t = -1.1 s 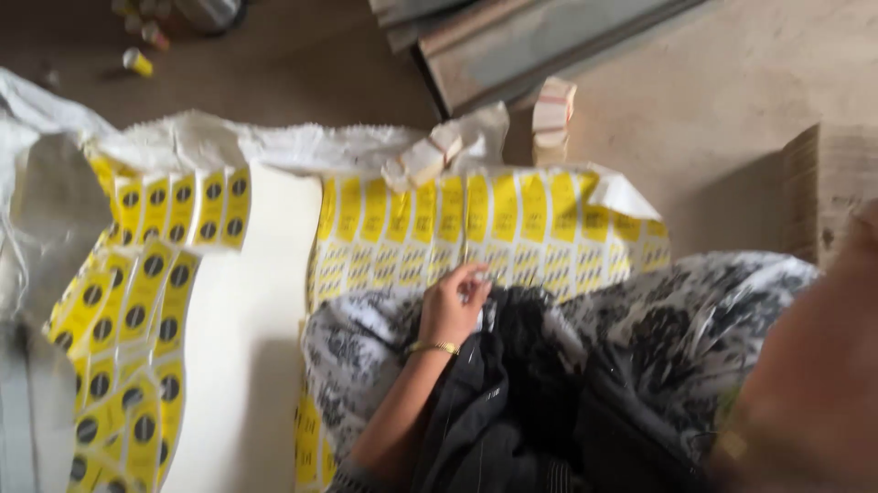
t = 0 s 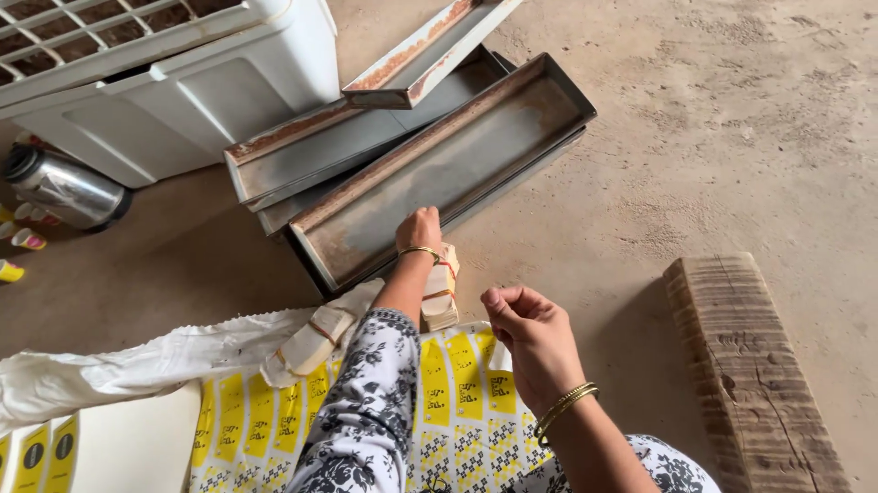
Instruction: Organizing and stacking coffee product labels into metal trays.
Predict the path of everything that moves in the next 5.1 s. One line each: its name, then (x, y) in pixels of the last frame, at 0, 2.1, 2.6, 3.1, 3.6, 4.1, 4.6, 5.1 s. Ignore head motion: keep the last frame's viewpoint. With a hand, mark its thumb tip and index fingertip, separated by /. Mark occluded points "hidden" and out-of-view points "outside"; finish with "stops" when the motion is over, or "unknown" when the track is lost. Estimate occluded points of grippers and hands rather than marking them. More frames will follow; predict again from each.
long rusty metal tray: (442, 173) (385, 456) (417, 480) outside stops
stack of yellow coffee labels: (48, 459) (48, 459) (48, 459) (48, 459) (48, 459) (77, 475) (73, 478) outside
left hand: (430, 217)/(431, 218) (362, 476)/(360, 484) (377, 471)/(376, 466) (134, 427)/(108, 422) (33, 477)/(24, 476) (15, 479)/(30, 473) (13, 489)/(29, 474) outside
right hand: (490, 293)/(491, 305) (740, 408)/(765, 362) unknown

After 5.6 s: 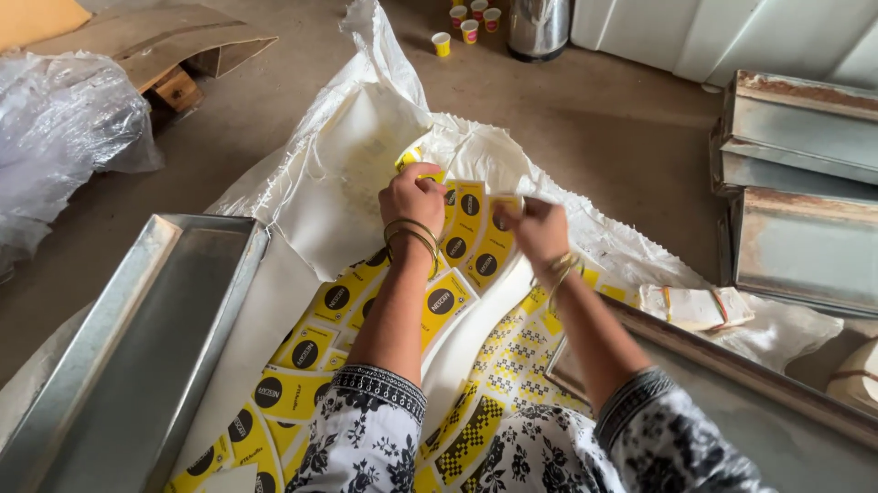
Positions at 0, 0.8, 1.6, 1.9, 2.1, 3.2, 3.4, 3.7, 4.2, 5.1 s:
stack of yellow coffee labels: (480, 233) (490, 252) (496, 243) (495, 243) (495, 242) (718, 93) (841, 200) outside outside outside
left hand: (424, 181)/(440, 171) (447, 191)/(447, 190) (449, 197)/(454, 196) (452, 203)/(455, 203) (452, 213)/(448, 216) (447, 215)/(440, 216) (453, 195)/(454, 193) (688, 425)/(695, 389) outside outside
right hand: (496, 202)/(503, 198) (468, 180)/(498, 202) (481, 179)/(508, 199) (485, 180)/(512, 197) (485, 183)/(512, 201) (635, 123)/(657, 132) (835, 122)/(833, 131) (749, 349)/(781, 360) outside outside

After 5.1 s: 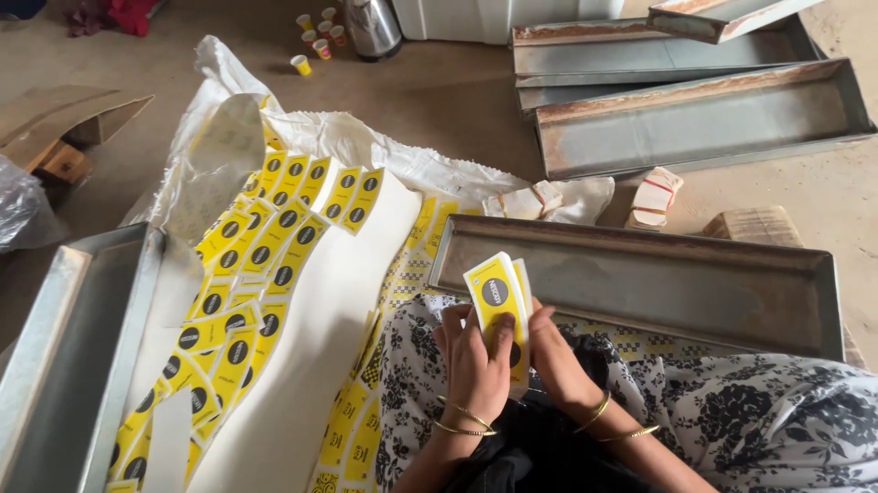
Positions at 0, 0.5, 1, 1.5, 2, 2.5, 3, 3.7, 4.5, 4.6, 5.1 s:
stack of yellow coffee labels: (499, 312) (423, 341) (413, 359) (437, 349) (450, 354) (437, 327) (490, 257) (459, 263) (441, 256) stops
left hand: (509, 320)/(496, 311) (413, 395)/(381, 337) (355, 400)/(370, 355) (415, 330)/(403, 298) (416, 322)/(416, 308) (395, 316)/(422, 297) (446, 250)/(446, 251) (438, 270)/(444, 225) (411, 412)/(391, 346) (401, 445)/(378, 380) (372, 481)/(357, 452)
right hand: (527, 315)/(505, 300) (447, 353)/(428, 317) (439, 368)/(423, 334) (469, 375)/(437, 340) (449, 350)/(435, 317) (450, 346)/(454, 312) (484, 252)/(501, 249) (463, 246)/(479, 239) (554, 291)/(548, 278) (557, 296)/(551, 285) (538, 316)/(532, 303)

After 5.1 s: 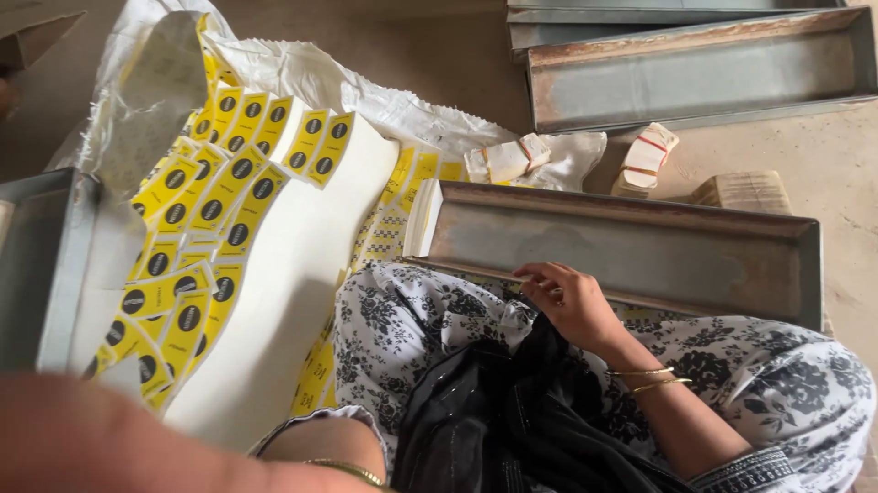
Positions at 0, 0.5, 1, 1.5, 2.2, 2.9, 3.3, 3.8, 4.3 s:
long rusty metal tray: (702, 68) (702, 68) (702, 68) (702, 68) (702, 68) (734, 63) (803, 67) outside (798, 90)
label bundle with red band: (645, 160) (645, 160) (645, 160) (645, 160) (678, 145) outside outside outside outside
label bundle with brown bands: (506, 159) (506, 159) (506, 159) (506, 159) (467, 139) (437, 125) stops
left hand: (345, 457)/(328, 431) (291, 446)/(278, 423) (218, 388)/(216, 338) (264, 153)/(307, 117) (471, 157)/(467, 125) (626, 140)/(633, 139) (680, 128)/(691, 130) (737, 124)/(760, 97) (568, 307)/(582, 281)
right hand: (523, 288)/(517, 274) (518, 287)/(513, 274) (514, 289)/(509, 274) (542, 285)/(539, 261) (618, 184)/(679, 134) outside outside outside (865, 368)/outside

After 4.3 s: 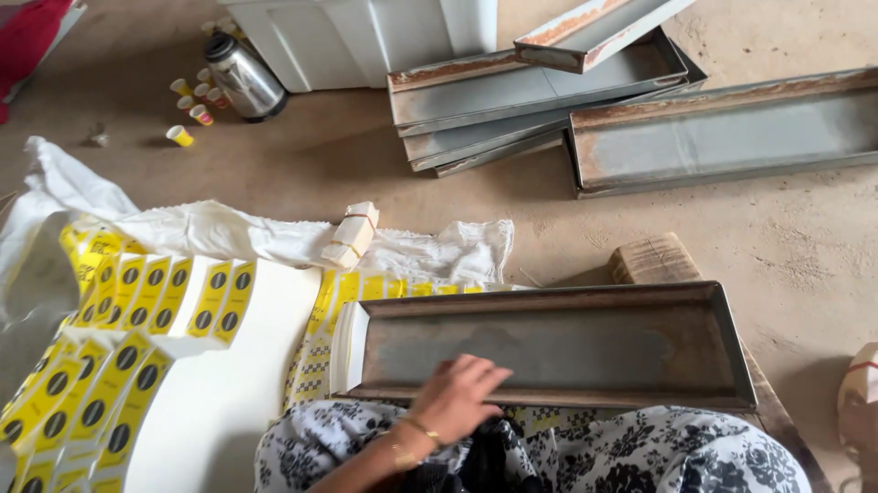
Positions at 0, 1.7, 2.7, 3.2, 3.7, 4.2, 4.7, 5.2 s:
left hand: (492, 399)/(498, 368) outside unknown

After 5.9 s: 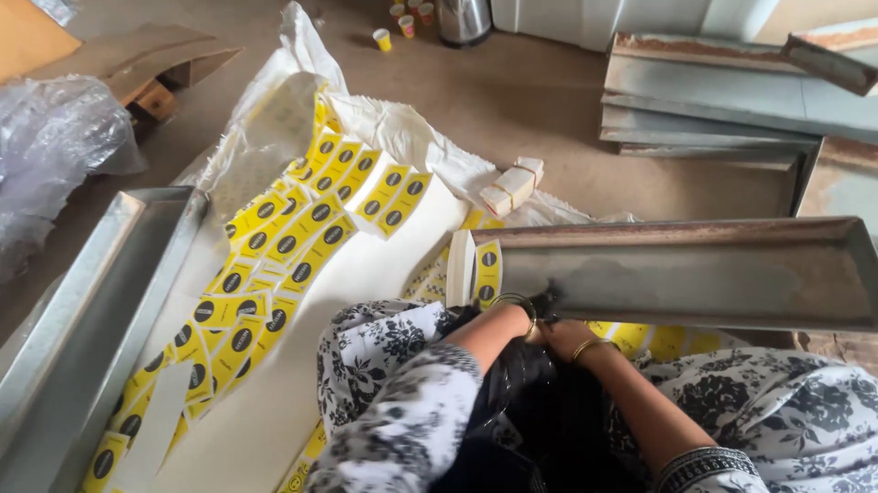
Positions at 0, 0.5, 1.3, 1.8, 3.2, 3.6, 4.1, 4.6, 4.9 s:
stack of yellow coffee labels: (465, 268) (465, 268) (461, 249) (437, 298) stops
curled printed paper sheet: (268, 141) (268, 141) (268, 141) (268, 141) (269, 180) (275, 193) (282, 186) (271, 183) (262, 182)
left hand: (522, 336)/(518, 328) (453, 290)/(448, 289) (470, 286)/(463, 284) (574, 364)/(541, 361) (359, 190)/(350, 194) (290, 216)/(289, 224) (315, 216)/(300, 211) (309, 202)/(300, 194) (302, 179)/(293, 170)
right hand: (537, 327)/(546, 331) (519, 281)/(530, 280) (475, 281)/(479, 271) (560, 275)/(565, 271) (389, 152)/(372, 194) (334, 166)/(352, 179) (345, 175)/(358, 176) (343, 179)/(358, 180) (340, 167)/(356, 184)

